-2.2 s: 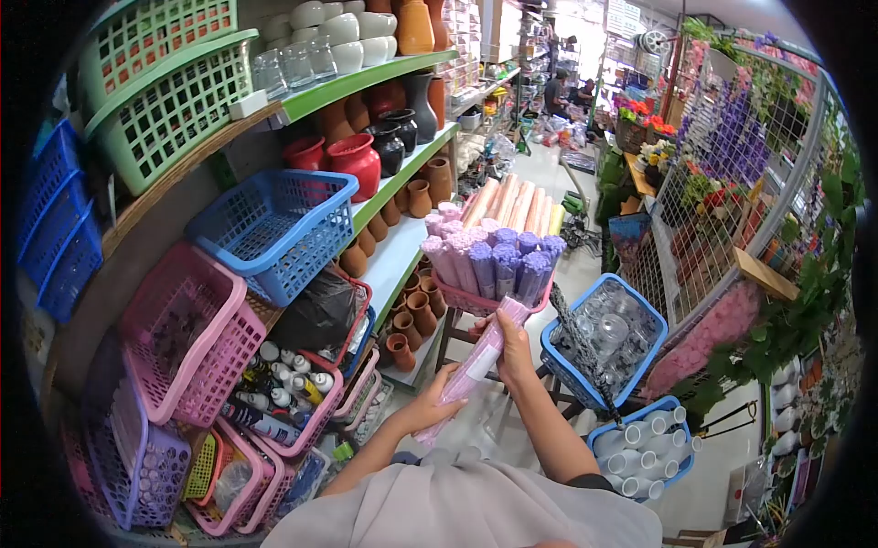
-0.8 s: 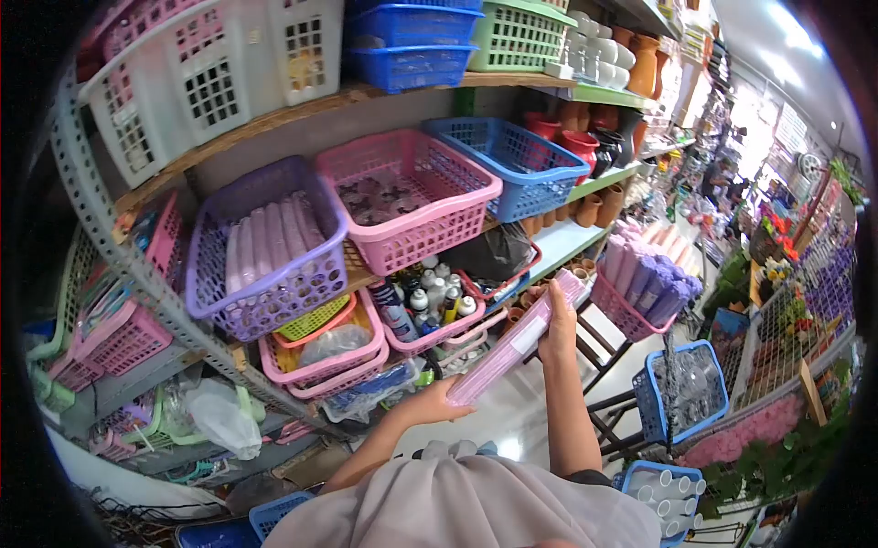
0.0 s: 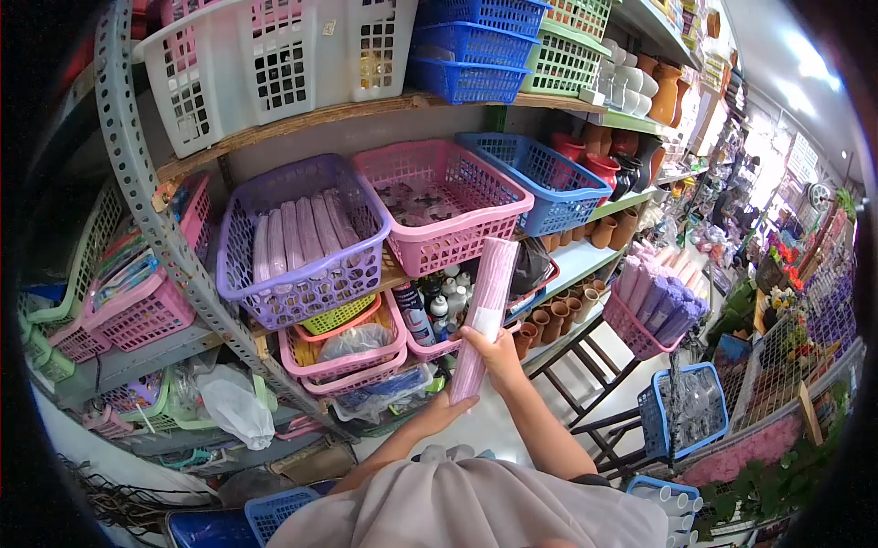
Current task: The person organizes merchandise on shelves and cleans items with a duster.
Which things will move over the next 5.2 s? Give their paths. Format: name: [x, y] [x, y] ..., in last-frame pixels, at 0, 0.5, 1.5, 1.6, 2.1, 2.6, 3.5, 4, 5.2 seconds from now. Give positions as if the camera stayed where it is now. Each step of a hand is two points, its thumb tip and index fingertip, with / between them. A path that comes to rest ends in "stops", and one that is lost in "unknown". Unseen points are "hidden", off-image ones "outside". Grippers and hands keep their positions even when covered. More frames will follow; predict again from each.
pink wrapped bundle of sticks: [483, 319] [480, 317] [454, 350] [451, 350] [389, 313] [351, 233] [244, 239] [239, 248] hidden
left hand: [477, 401]/[473, 383] [469, 395]/[464, 377] [446, 413]/[441, 401] [442, 416]/[439, 404] [405, 385]/[406, 379] [260, 301]/[244, 282] [280, 300]/[243, 283] [275, 298]/[242, 286] [644, 275]/[646, 269]
right hand: [463, 330]/[461, 331] [498, 292]/[491, 286] [468, 277]/[468, 286] [464, 276]/[462, 284] [391, 353]/[385, 324] [356, 237]/[353, 240] [230, 270]/[252, 265] [253, 257]/[260, 242] [674, 292]/[672, 293]

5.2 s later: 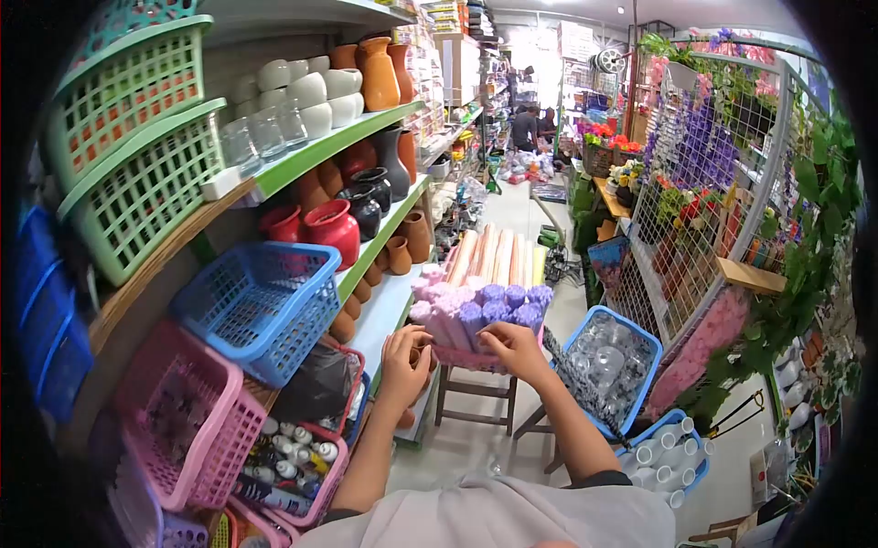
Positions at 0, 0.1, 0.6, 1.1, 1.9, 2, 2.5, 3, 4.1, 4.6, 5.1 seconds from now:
pink wrapped bundle of sticks: hidden hidden [437, 271] [431, 279] [431, 277] [433, 276] [433, 249] [428, 211] [474, 313] [516, 362] [486, 393]
left hand: [427, 349]/[427, 340] [439, 332]/[436, 320] [438, 276]/[432, 264] [444, 283]/[424, 258] [432, 278]/[430, 261] [436, 276]/[432, 260] [427, 232]/[422, 219] [408, 192]/[400, 175] [440, 256]/[440, 238] [514, 442]/[529, 400] [500, 465]/[504, 452]
right hand: [485, 337]/[485, 334] [499, 317]/[500, 316] [504, 291]/[511, 274] [490, 295]/[506, 272] [489, 297]/[503, 279] [489, 297]/[503, 280] [490, 297]/[503, 281] [490, 298]/[503, 282] [509, 388]/[525, 365] [502, 446]/[516, 424] [489, 486]/[496, 449]

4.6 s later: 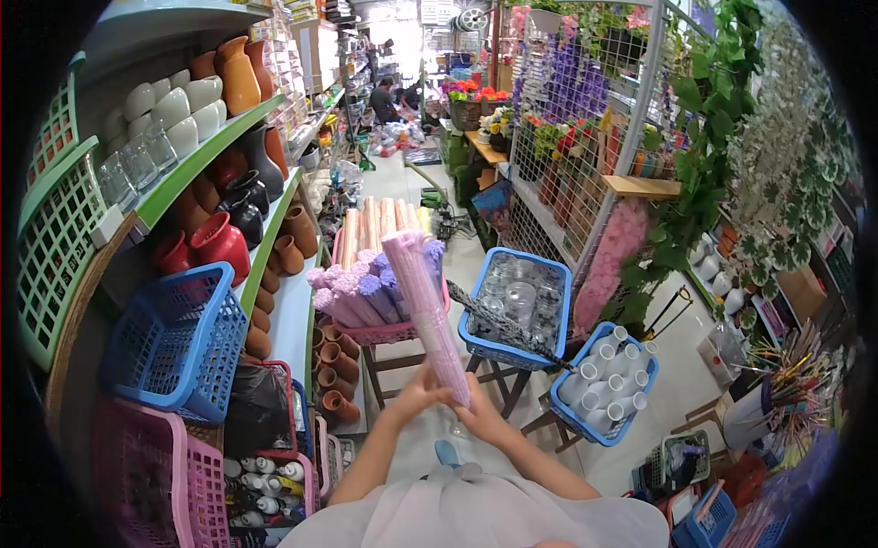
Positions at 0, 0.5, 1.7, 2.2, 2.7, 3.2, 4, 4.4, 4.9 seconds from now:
pink wrapped bundle of sticks: [428, 318] [412, 358] [434, 351] [426, 359] [436, 364] [478, 349] [498, 359] stops
gray fluffy duster: [505, 326] [505, 326] [497, 324] [463, 392] [446, 401] [519, 325] [541, 320] [549, 313] [530, 344]
left hand: [455, 394]/[455, 350] [453, 422]/[452, 408] [434, 384]/[455, 390] [410, 390]/[449, 391] [420, 403]/[441, 409] [460, 377]/[484, 401] [476, 388]/[505, 394] [475, 386]/[503, 394] [484, 387]/[501, 383]
right hand: [447, 402]/[451, 377] [452, 445]/[443, 408] [535, 400]/[543, 395] [538, 424]/[548, 417] [528, 425]/[540, 416] [572, 400]/[583, 392] [590, 403]/[598, 394] [592, 392]/[601, 384] [592, 407]/[601, 399]

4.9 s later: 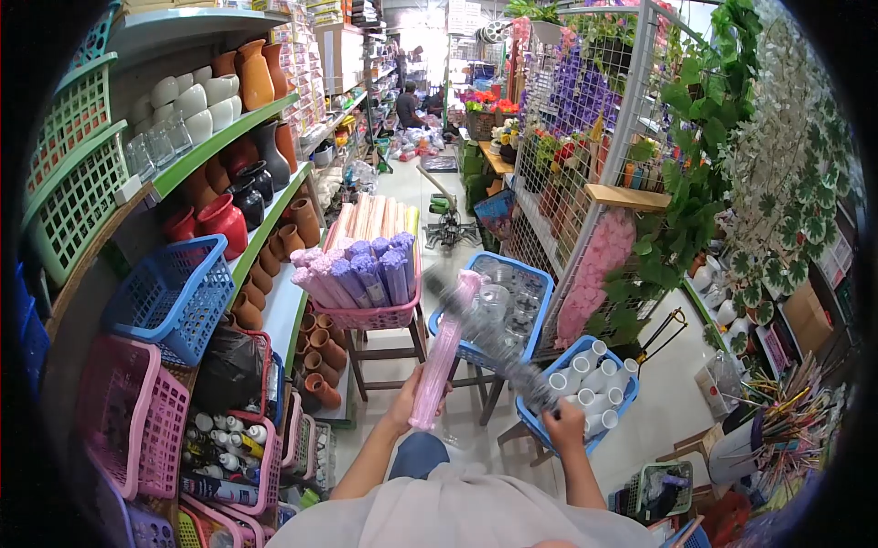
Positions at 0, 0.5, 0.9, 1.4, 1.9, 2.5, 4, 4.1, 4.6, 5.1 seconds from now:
pink wrapped bundle of sticks: [444, 349] [442, 343] [449, 350] [456, 354] [444, 363] [406, 368] [161, 448] [142, 465] hidden hidden
gray fluffy duster: [491, 342] [453, 408] [454, 407] [454, 402] [476, 342] [468, 309] [474, 324] stops
left hand: [420, 368]/[441, 370] [420, 370]/[434, 364] [418, 373]/[434, 362] [425, 374]/[435, 366] [419, 381]/[435, 375] [385, 393]/[396, 382] unknown
right hand: [540, 413]/[552, 405] [537, 425]/[548, 416] [539, 426]/[548, 416] [530, 426]/[540, 417] [522, 397]/[532, 390] [502, 351]/[500, 330] [165, 459]/[167, 458] [145, 475]/[152, 476] unknown

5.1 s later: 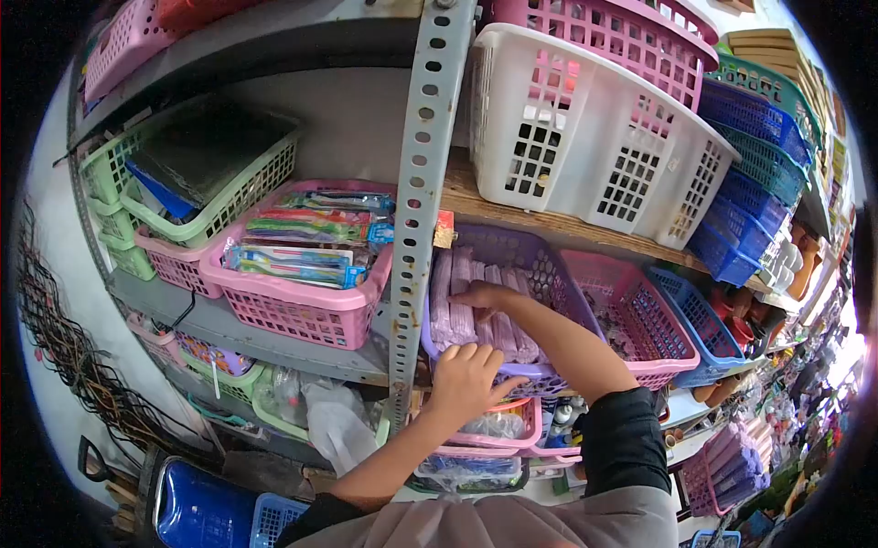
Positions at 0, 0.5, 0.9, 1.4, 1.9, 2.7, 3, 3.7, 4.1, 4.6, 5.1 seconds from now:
pink wrapped bundle of sticks: hidden hidden hidden hidden hidden [755, 443] [755, 443] [752, 447] [751, 448] [760, 441] [796, 409]
left hand: [520, 380]/[493, 367] [522, 381]/[495, 367] [522, 380]/[500, 367] [524, 359]/[523, 347] [710, 456]/[717, 449] [745, 439]/[748, 436] [760, 423]/[763, 419] [750, 450]/[753, 448] [749, 450]/[752, 448] [764, 440]/[766, 438] [798, 409]/[803, 405]
right hand: [443, 301]/[464, 305] [452, 297]/[471, 316] [469, 281]/[483, 272] [611, 360]/[614, 352] [723, 464]/[722, 461] [748, 492]/[749, 490] [767, 467]/[771, 465] [754, 456]/[761, 453] [757, 456]/[761, 456] [757, 459]/[761, 458] [763, 447]/[779, 443]

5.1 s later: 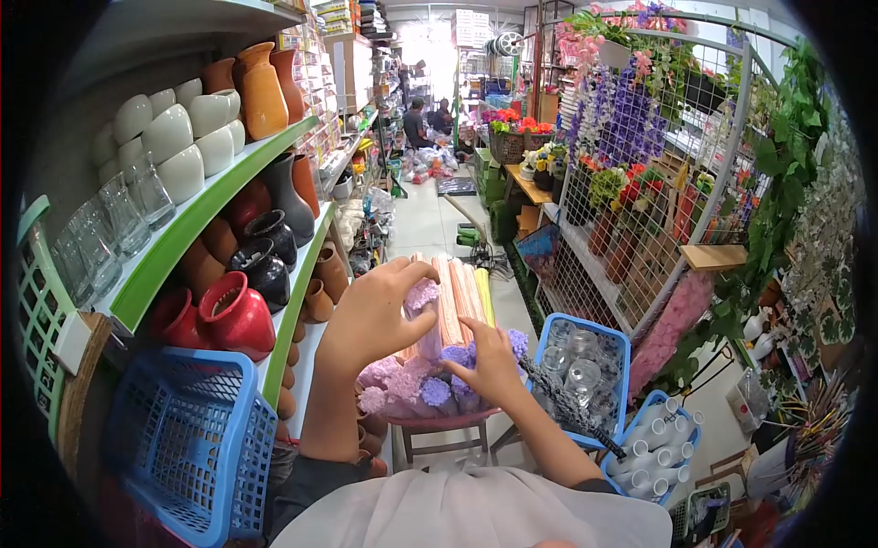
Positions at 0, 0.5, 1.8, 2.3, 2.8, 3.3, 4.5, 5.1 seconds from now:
pink wrapped bundle of sticks: [425, 318] [463, 269] [564, 462] [571, 452] [569, 473] [561, 468] [543, 480] [535, 467]
gray fluffy duster: [568, 407] hidden [573, 380] [574, 427] [565, 434] [553, 445] [571, 417] [535, 517]
left hand: [427, 309]/[430, 277] [472, 297]/[406, 206] [561, 465]/[561, 443] [559, 446]/[578, 441] [565, 472]/[560, 451] [555, 474]/[557, 458] [529, 475]/[550, 465] [520, 480]/[542, 475]
right hand: [447, 363]/[465, 319] [457, 320]/[459, 298] [608, 442]/[615, 431] [629, 486]/[629, 474] [626, 484]/[629, 472] [627, 480]/[630, 466] [623, 473]/[628, 463] [616, 498]/[622, 484]

